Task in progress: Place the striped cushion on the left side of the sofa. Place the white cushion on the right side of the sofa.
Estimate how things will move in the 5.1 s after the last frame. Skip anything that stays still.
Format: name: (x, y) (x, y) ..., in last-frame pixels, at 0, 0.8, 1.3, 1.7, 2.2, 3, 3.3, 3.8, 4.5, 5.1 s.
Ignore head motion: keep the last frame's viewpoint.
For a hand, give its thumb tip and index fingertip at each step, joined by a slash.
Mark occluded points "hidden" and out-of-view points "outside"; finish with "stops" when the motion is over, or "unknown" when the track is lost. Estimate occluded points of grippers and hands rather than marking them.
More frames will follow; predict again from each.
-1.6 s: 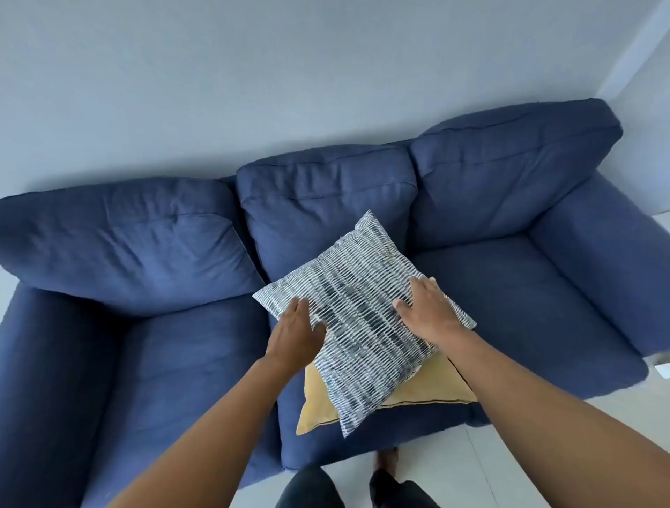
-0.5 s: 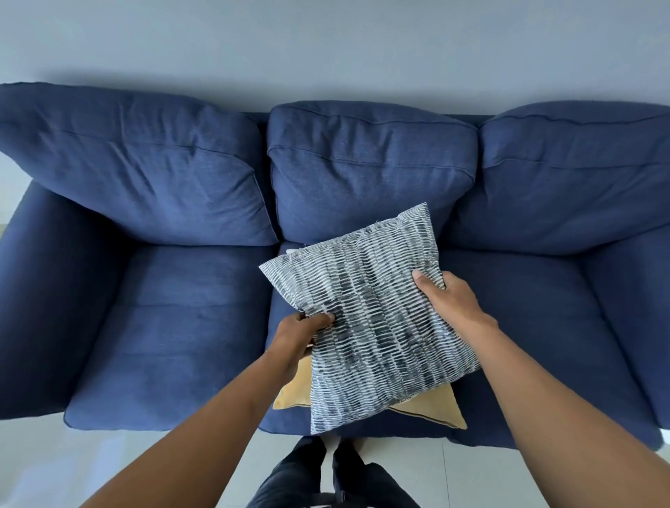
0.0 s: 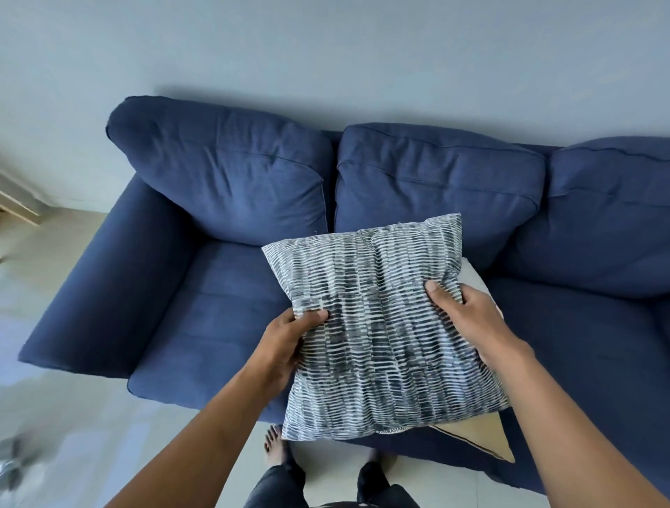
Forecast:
striped cushion: (379, 327) (193, 305) (189, 268) (217, 233) (238, 229) (239, 231) (232, 234) stops
left hand: (324, 319)/(326, 315) (101, 327)/(115, 304) (112, 270)/(116, 257) (154, 233)/(152, 219) (189, 226)/(187, 216) (185, 230)/(181, 227) (170, 239)/(172, 232) (200, 278)/(209, 258) (307, 376)/(310, 330) (373, 319)/(366, 285)
right hand: (428, 281)/(427, 292) (174, 320)/(193, 317) (193, 271)/(192, 278) (213, 238)/(221, 241) (231, 230)/(242, 232) (230, 230)/(249, 229) (219, 236)/(246, 232) (239, 291)/(276, 285) (358, 418)/(410, 410) (433, 346)/(478, 333)

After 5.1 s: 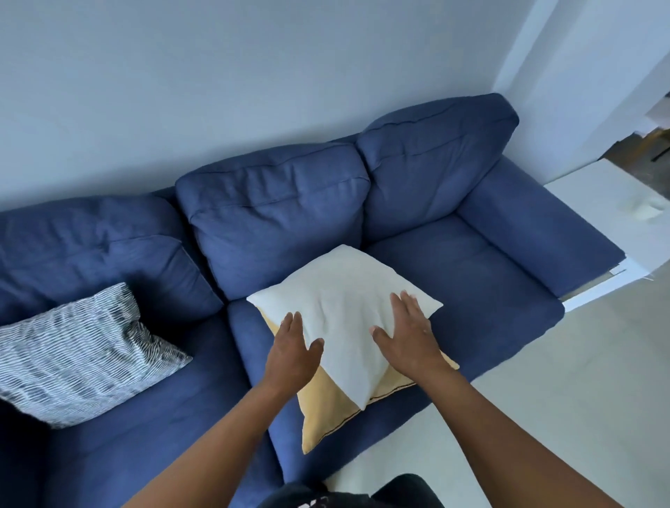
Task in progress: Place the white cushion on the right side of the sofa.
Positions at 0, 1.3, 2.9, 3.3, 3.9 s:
white cushion: (345, 314) (345, 321) (506, 255) (514, 230) (483, 188)
left hand: (316, 334)/(291, 310) (326, 318)/(311, 334) (515, 235)/(509, 228) unknown
right hand: (375, 322)/(395, 290) (369, 266)/(376, 272) (593, 201)/(575, 203) (609, 164)/(591, 160) (550, 163)/(545, 148)

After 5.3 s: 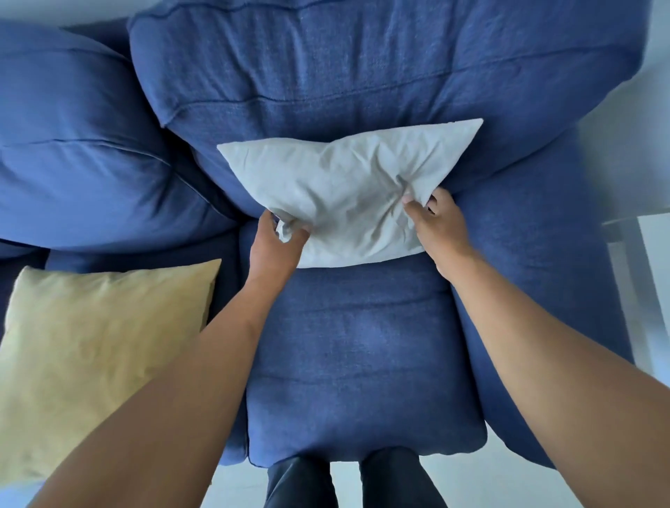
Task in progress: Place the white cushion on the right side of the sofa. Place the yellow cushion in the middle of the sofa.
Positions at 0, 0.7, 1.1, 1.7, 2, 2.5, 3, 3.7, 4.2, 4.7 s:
yellow cushion: (99, 361) (99, 361) (99, 361) (99, 361) (99, 361) (99, 361) (99, 361) (99, 373) outside (29, 277)
left hand: (308, 225)/(290, 214) (204, 397)/(166, 362) outside outside outside outside outside (8, 366)/(27, 359) outside outside
right hand: (405, 195)/(412, 194) (319, 331)/(342, 283) (168, 499)/(206, 404) outside outside outside/(27, 385) (12, 401)/(75, 360) (98, 323)/(149, 335) outside/(38, 288) (48, 294)/(74, 284)

